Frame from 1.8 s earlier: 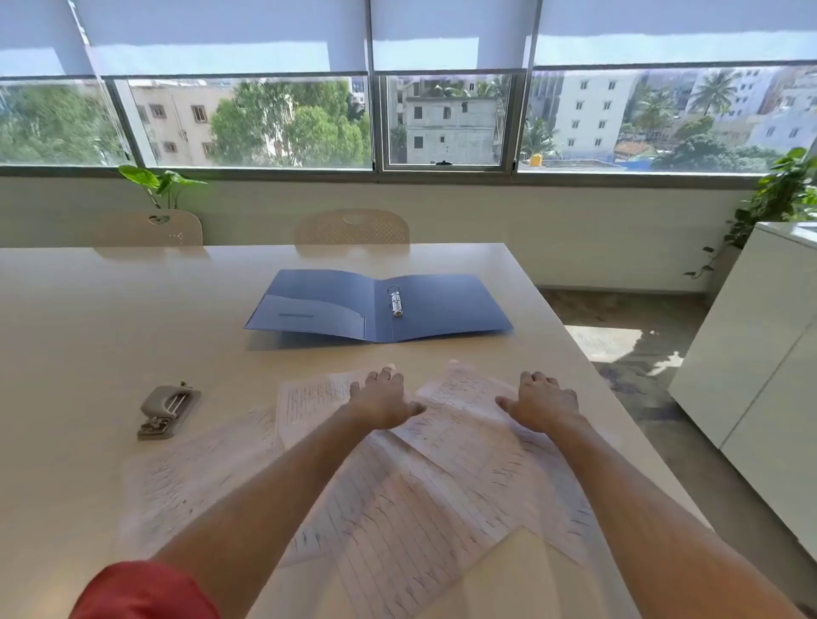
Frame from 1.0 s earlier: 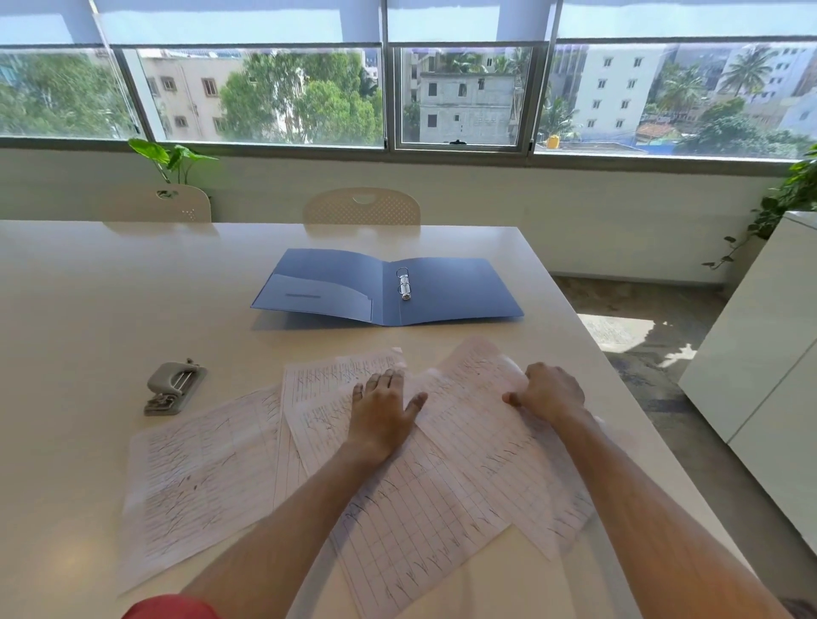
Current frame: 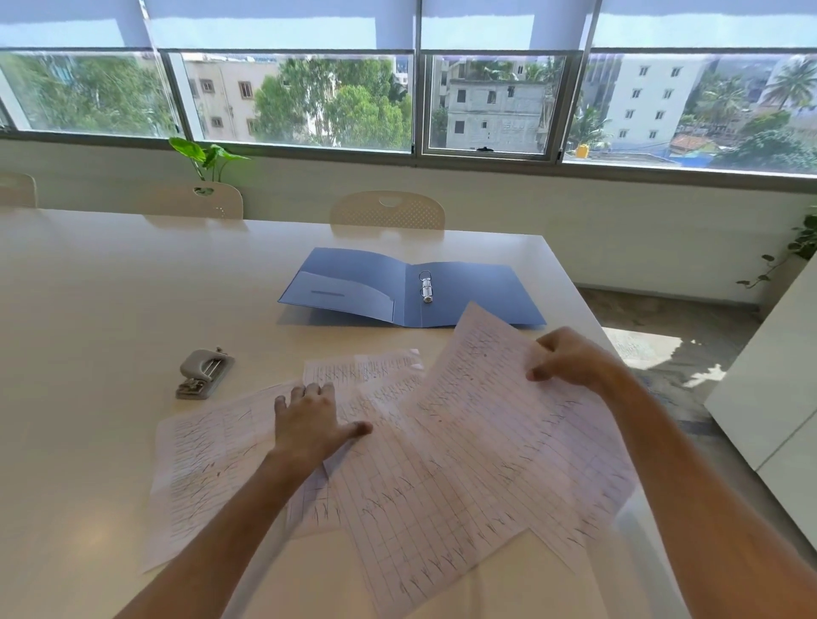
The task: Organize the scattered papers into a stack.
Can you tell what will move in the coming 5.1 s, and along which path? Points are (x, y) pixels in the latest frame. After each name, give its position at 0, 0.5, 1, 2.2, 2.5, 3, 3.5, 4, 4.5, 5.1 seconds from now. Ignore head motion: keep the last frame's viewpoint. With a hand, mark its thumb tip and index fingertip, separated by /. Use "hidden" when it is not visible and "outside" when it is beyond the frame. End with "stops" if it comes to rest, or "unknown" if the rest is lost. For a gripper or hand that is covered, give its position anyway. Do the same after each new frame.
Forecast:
printed paper sheets: (517, 428) (476, 426) (455, 423) (435, 385) (433, 313) (420, 335) (428, 342) (414, 350) (400, 374) (388, 398)
printed paper sheet: (415, 498) (406, 522) (384, 516) hidden hidden hidden hidden hidden hidden hidden
printed paper sheet: (364, 380) (364, 380) (364, 380) (364, 380) (364, 380) (364, 380) (364, 380) (336, 444) (301, 446) (309, 492)
left hand: (374, 420)/(327, 383) (368, 423)/(337, 382) (371, 376)/(361, 342) (356, 357)/(373, 359) (364, 321)/(372, 316) (371, 346)/(374, 343) (312, 328)/(330, 335) (327, 383)/(302, 349) (326, 383)/(306, 345) (336, 355)/(332, 340)
right hand: (528, 375)/(525, 371) (495, 372)/(485, 367) (485, 378)/(475, 375) (482, 351)/(476, 344) (483, 315)/(484, 296) (459, 348)/(459, 341) (461, 337)/(457, 333) (439, 343)/(433, 338) (436, 360)/(430, 354) (424, 383)/(420, 373)

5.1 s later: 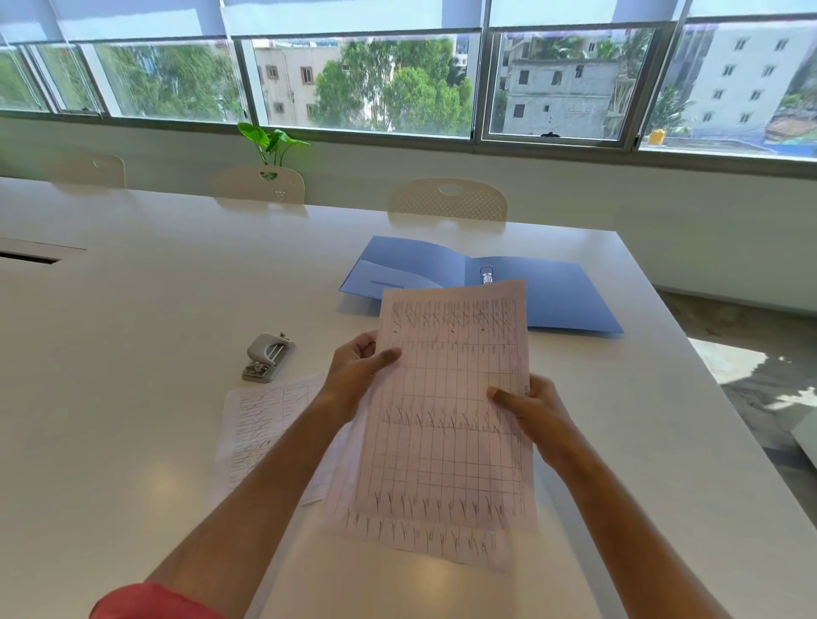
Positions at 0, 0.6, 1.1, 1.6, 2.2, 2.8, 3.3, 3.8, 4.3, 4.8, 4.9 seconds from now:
printed paper sheets: (449, 402) (461, 343) (464, 316) (475, 335) (483, 335) (489, 333) (507, 342) (488, 391) (487, 381) (496, 348) (497, 340)
printed paper sheet: (402, 530) (424, 483) hidden hidden hidden hidden hidden hidden hidden hidden hidden
printed paper sheet: (274, 434) (274, 434) (274, 434) (274, 434) (334, 438) (386, 547) (417, 571) (431, 560) (454, 550) (558, 575) (569, 581)
left hand: (398, 352)/(395, 336) (411, 313)/(410, 278) (410, 317)/(405, 293) (406, 342)/(416, 352) (377, 390)/(337, 360) (361, 359)/(353, 361) (415, 453)/(387, 390) (388, 411)/(394, 417) (402, 341)/(402, 324) (434, 338)/(438, 339) (441, 333)/(442, 331)
right hand: (490, 390)/(486, 379) (515, 359)/(507, 335) (517, 326)/(523, 315) (508, 345)/(509, 347) (518, 345)/(518, 346) (530, 348)/(530, 334) (548, 357)/(544, 344) (529, 386)/(523, 375) (535, 382)/(531, 365) (546, 354)/(550, 336) (546, 348)/(552, 330)

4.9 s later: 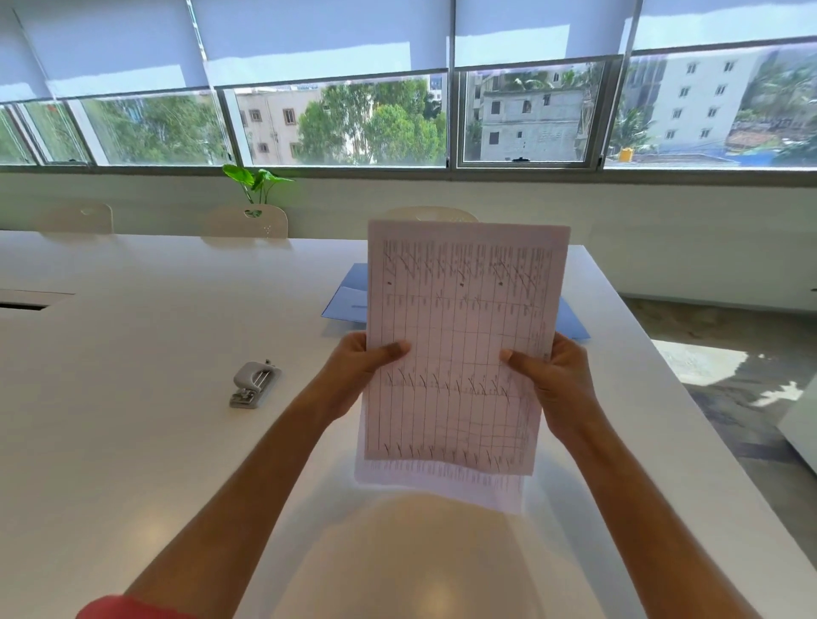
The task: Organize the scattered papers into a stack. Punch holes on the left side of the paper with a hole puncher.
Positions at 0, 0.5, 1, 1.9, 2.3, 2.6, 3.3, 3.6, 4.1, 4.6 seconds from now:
printed paper sheets: (460, 347) (451, 347) (442, 315) (454, 345) (457, 343) (453, 344) (458, 345) (477, 348) (510, 420) (522, 446)
left hand: (408, 344)/(411, 343) (409, 352)/(409, 341) (399, 334)/(397, 319) (413, 355)/(413, 342) (418, 373)/(420, 356) (414, 368)/(416, 356) (416, 368)/(419, 358) (412, 348)/(415, 345) (442, 397)/(440, 400) (459, 420)/(448, 428)
right hand: (504, 352)/(506, 334) (482, 355)/(487, 337) (487, 336)/(493, 326) (488, 355)/(495, 342) (486, 367)/(492, 351) (491, 365)/(490, 363) (515, 350)/(504, 341) (540, 335)/(523, 333) (560, 397)/(550, 392) (566, 418)/(568, 413)

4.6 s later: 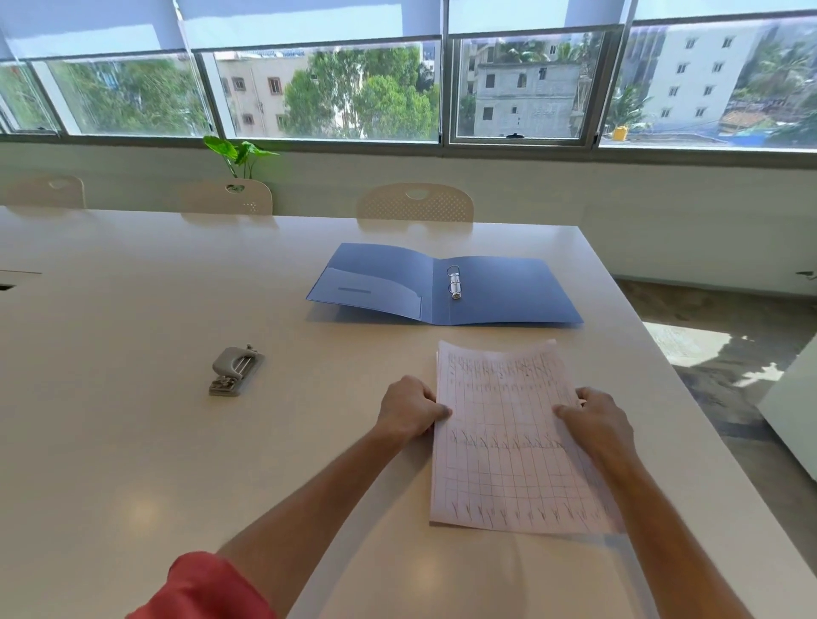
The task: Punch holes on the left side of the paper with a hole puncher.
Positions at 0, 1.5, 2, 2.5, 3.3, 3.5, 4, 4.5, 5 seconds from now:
printed paper sheets: (513, 434) (513, 434) (513, 434) (513, 434) (513, 434) (513, 434) (512, 434) (518, 427) (532, 360)
gray hole puncher: (235, 369) (230, 369) (242, 367) (335, 364) (446, 398) (445, 399) (447, 401) (423, 396) (420, 366)
left hand: (450, 409)/(439, 416) (238, 363)/(223, 370) (261, 356)/(254, 363) (345, 355)/(344, 351) (448, 392)/(451, 397) (448, 391)/(450, 397) (450, 392)/(452, 394) (423, 379)/(424, 384) (425, 346)/(433, 346)
right hand: (559, 407)/(561, 401) (521, 410)/(555, 378) (522, 410)/(556, 378) (527, 397)/(558, 368) (510, 387)/(547, 345) (510, 379)/(547, 344) (542, 383)/(545, 390) (553, 404)/(550, 398) (580, 343)/(576, 344)

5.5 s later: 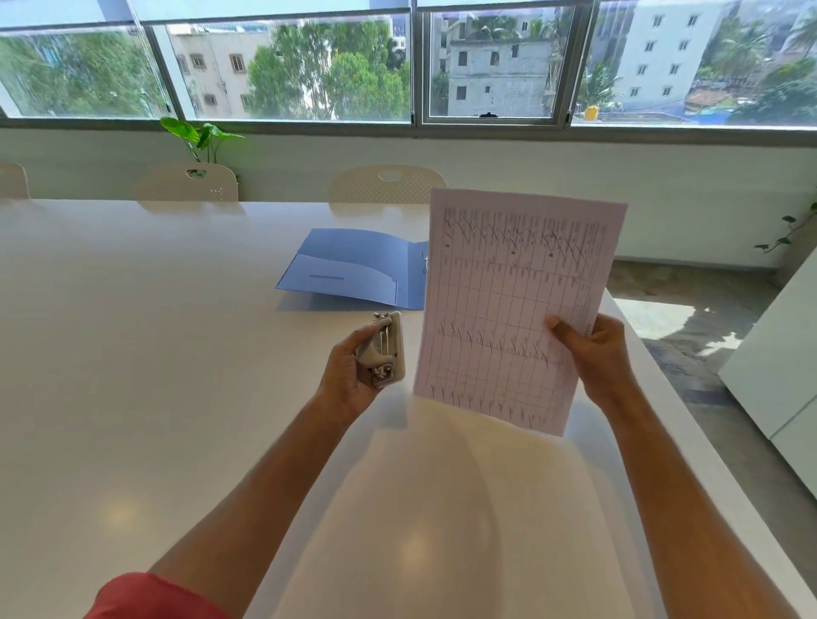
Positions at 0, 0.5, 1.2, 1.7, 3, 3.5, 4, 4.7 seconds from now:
printed paper sheets: (513, 310) (502, 332) (487, 350) (478, 350) (469, 357) (478, 368) (486, 397) (475, 398)
gray hole puncher: (380, 348) (387, 344) (392, 345) (392, 346) (387, 354) (380, 359) (366, 367) (352, 379)
left hand: (382, 328)/(392, 328) (382, 328)/(391, 321) (389, 330)/(396, 327) (388, 332)/(399, 328) (383, 336)/(393, 335) (378, 337)/(384, 337) (372, 350)/(370, 347) (367, 364)/(357, 357)
right hand: (549, 318)/(548, 313) (546, 316)/(543, 318) (526, 329)/(523, 339) (521, 330)/(513, 340) (511, 337)/(504, 343) (517, 349)/(513, 351) (520, 377)/(515, 378) (492, 380)/(529, 354)

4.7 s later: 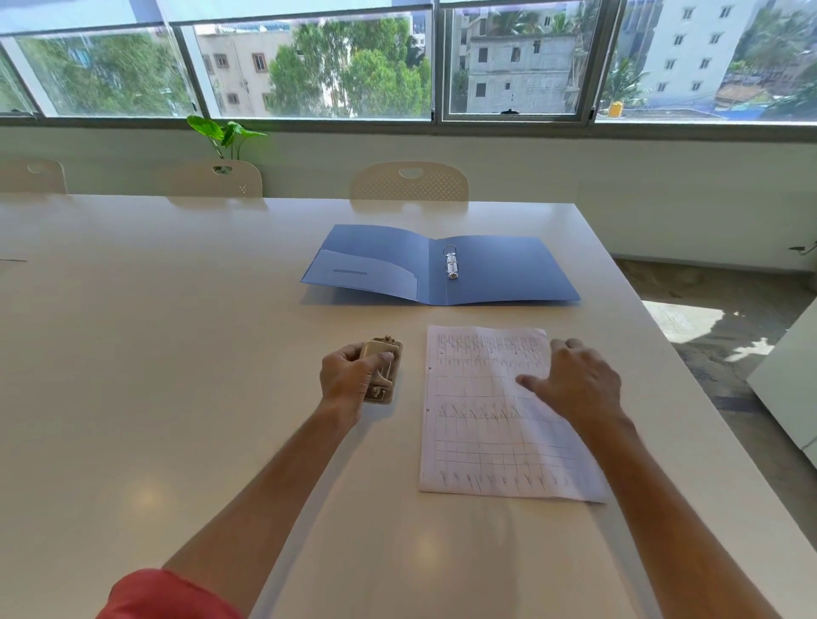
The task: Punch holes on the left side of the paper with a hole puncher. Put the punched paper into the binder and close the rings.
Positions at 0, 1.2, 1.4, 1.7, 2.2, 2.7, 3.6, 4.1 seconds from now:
gray hole puncher: (379, 370) (227, 361) (223, 361) (217, 358) (220, 352) (222, 354) stops
left hand: (391, 357)/(382, 350) (243, 352)/(227, 367) (239, 353)/(217, 371) (231, 349)/(210, 367) (229, 345)/(215, 362) (242, 323)/(234, 320) (454, 383)/(437, 375) (456, 380)/(438, 374)
right hand: (516, 377)/(554, 352) (252, 412)/(271, 357) (221, 406)/(251, 338) (212, 395)/(250, 327) (212, 387)/(250, 327) (286, 351)/(313, 298) (511, 355)/(538, 320) (536, 364)/(532, 356)

